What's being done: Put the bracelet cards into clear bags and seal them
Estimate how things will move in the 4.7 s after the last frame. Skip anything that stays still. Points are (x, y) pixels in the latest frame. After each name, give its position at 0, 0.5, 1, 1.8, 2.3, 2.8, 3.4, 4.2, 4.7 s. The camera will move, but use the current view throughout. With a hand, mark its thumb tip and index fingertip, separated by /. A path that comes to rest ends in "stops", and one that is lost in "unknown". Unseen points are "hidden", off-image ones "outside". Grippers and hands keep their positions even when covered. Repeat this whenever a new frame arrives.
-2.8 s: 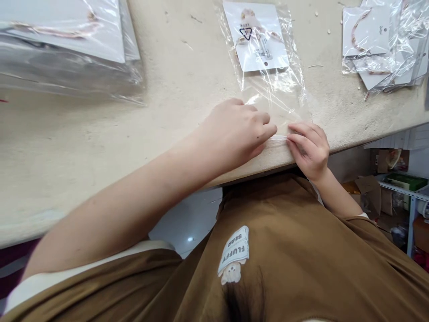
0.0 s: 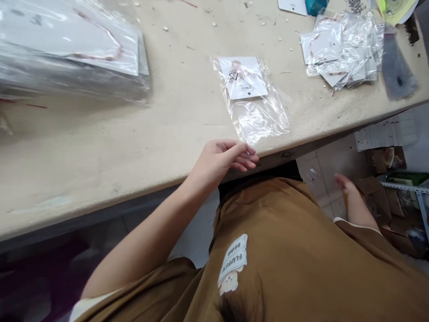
clear bag with bracelet card inside: (251, 97) (255, 102) (255, 102) (251, 123) (240, 93) (246, 100) (243, 101) (248, 108) (244, 104)
left hand: (254, 145)/(254, 154) (255, 173)/(256, 165) (250, 160)/(261, 152) (252, 175)/(259, 170) (241, 153)/(243, 151) (221, 94)/(224, 96) (213, 93)/(208, 74) (251, 118)/(241, 82) (254, 139)/(260, 127)

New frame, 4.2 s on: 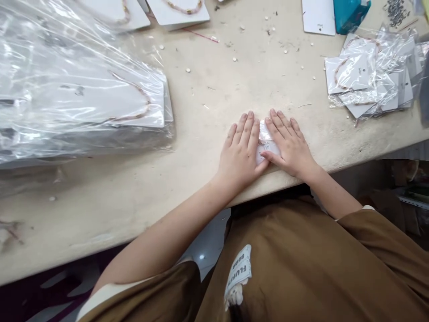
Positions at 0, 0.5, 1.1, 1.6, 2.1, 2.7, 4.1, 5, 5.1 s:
clear bag with bracelet card inside: (266, 143) (263, 142) (289, 123) (327, 95) stops
clear self-seal bag: hidden hidden hidden hidden outside (286, 160) (260, 97) (256, 94) (257, 94)
white bracelet card: hidden outside outside outside outside outside outside (294, 159) (294, 159)
left hand: (268, 154)/(261, 120) (271, 178)/(278, 170) (241, 172)/(249, 179) unknown
right hand: (258, 153)/(262, 118) (289, 166)/(289, 135) (324, 127)/(316, 125) (410, 113)/(407, 110) outside (350, 53)/(327, 79) outside (310, 171)/(300, 175) (310, 172)/(300, 174)

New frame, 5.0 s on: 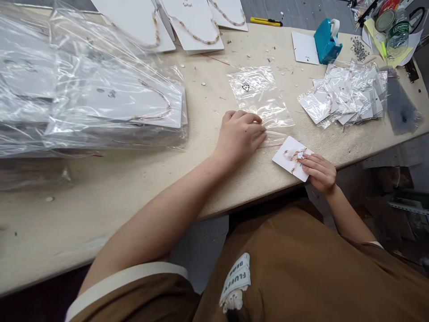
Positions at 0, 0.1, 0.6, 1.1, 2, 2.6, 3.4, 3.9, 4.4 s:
clear self-seal bag: (260, 103) (261, 103) (262, 102) (262, 101) (260, 102) (258, 102) (255, 97) (289, 64) (273, 131)
white bracelet card: (294, 158) (294, 159) (294, 160) (294, 160) (293, 160) (285, 138) (285, 116) (283, 124) (261, 110)
left hand: (265, 131)/(264, 135) (267, 131)/(266, 134) (270, 134)/(271, 139) (270, 136)/(271, 141) (268, 132)/(267, 140) (272, 135)/(271, 138) (267, 123)/(279, 119) outside (276, 160)/(285, 151)
right hand: (308, 169)/(300, 172) (309, 170)/(300, 172) (308, 172)/(300, 174) (309, 172)/(300, 174) (309, 173)/(299, 174) (290, 150)/(284, 151) (292, 130)/(297, 124) outside (310, 162)/(311, 157)

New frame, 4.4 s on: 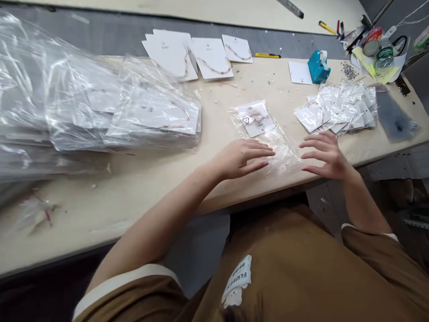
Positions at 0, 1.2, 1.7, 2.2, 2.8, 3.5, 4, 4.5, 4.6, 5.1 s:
clear self-seal bag: (267, 136) (260, 133) (264, 139) (260, 153) (260, 161) (259, 154) (262, 153) (262, 150) (259, 154) (261, 149)
white bracelet card: (255, 119) (254, 118) (255, 123) (257, 134) (258, 141) (258, 146) (261, 150) (262, 147) (259, 153) (261, 148)
left hand: (269, 160)/(278, 154) (277, 159)/(285, 144) (273, 190)/(277, 184) (262, 202)/(271, 202) (256, 216)/(264, 219) (243, 170)/(240, 140) (234, 139)/(231, 124) (255, 151)/(248, 129) (262, 158)/(254, 131) (262, 165)/(248, 131)
right hand: (301, 164)/(302, 159) (327, 203)/(333, 207) (324, 205)/(325, 203) (324, 198)/(324, 195) (296, 197)/(292, 200) (288, 152)/(288, 132) (266, 129)/(273, 120) (258, 143)/(255, 124) (253, 154)/(249, 129) (266, 147)/(267, 122)

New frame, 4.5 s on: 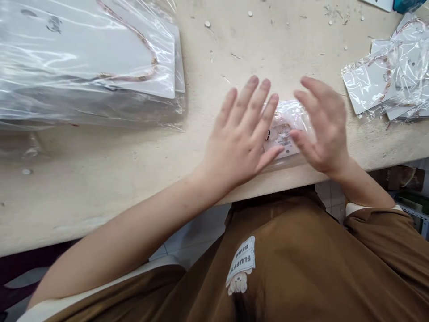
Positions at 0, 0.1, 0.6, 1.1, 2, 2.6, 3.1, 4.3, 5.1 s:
clear self-seal bag: (283, 132) (278, 136) (282, 130) (276, 136) (371, 76) stops
white bracelet card: (284, 129) (278, 134) (282, 128) (280, 135) (371, 76) stops
clear self-seal bag: hidden hidden hidden hidden outside outside (336, 140) (286, 102) (297, 95)
left hand: (280, 142)/(272, 99) (287, 152)/(280, 103) (284, 160)/(272, 105) (283, 174)/(287, 176) unknown
right hand: (287, 131)/(285, 93) (275, 144)/(272, 99) (294, 136)/(304, 91) (296, 165)/(291, 163) outside outside outside/(415, 125) outside outside

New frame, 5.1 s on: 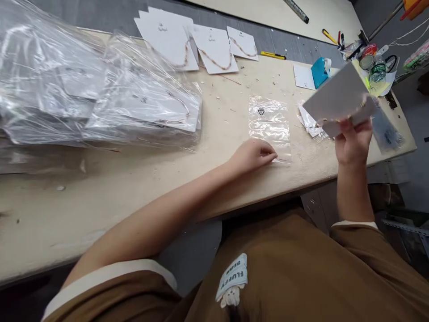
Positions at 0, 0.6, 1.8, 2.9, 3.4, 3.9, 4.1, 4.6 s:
clear self-seal bag: (269, 128) (274, 135) (269, 143) (262, 151) (284, 139) (306, 60) (266, 137) (260, 140)
white bracelet card: (339, 100) (303, 171) (311, 194) (291, 161) (280, 158) (281, 74) (255, 120) (250, 120)
left hand: (277, 155)/(276, 160) (285, 159)/(284, 160) (285, 173)/(281, 177) (287, 171)/(300, 168) (293, 137)/(301, 128) (300, 67)/(308, 61) (274, 170)/(284, 155) (274, 160)/(284, 145)
right hand: (338, 121)/(345, 98) (309, 179)/(315, 180) (322, 198)/(326, 207) (297, 188)/(304, 169) (316, 128)/(315, 125) (381, 35)/(355, 40) (312, 160)/(312, 154) (275, 177)/(275, 177)

